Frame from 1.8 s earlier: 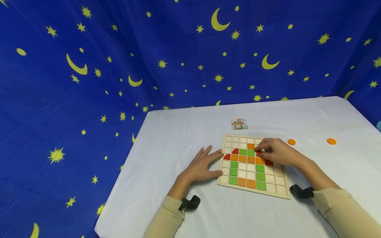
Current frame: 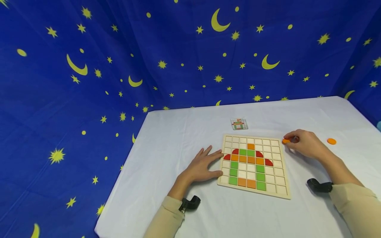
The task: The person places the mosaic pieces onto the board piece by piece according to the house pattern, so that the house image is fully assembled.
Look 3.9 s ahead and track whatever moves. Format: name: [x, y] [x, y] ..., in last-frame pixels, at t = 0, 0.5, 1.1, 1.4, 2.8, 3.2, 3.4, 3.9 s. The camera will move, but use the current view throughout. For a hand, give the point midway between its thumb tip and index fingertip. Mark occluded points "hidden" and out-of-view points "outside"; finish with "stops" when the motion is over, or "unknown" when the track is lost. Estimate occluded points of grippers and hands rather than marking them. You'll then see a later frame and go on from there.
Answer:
orange round mosaic piece: [286, 141] [265, 139] [252, 140] stops
orange round mosaic piece: [332, 141] [332, 141] [332, 141] [332, 141] [332, 141] [330, 141] [324, 140] [297, 137]
right hand: [283, 142] [263, 139] [251, 140] [250, 140] [328, 139] [328, 141] [321, 140] [295, 137]

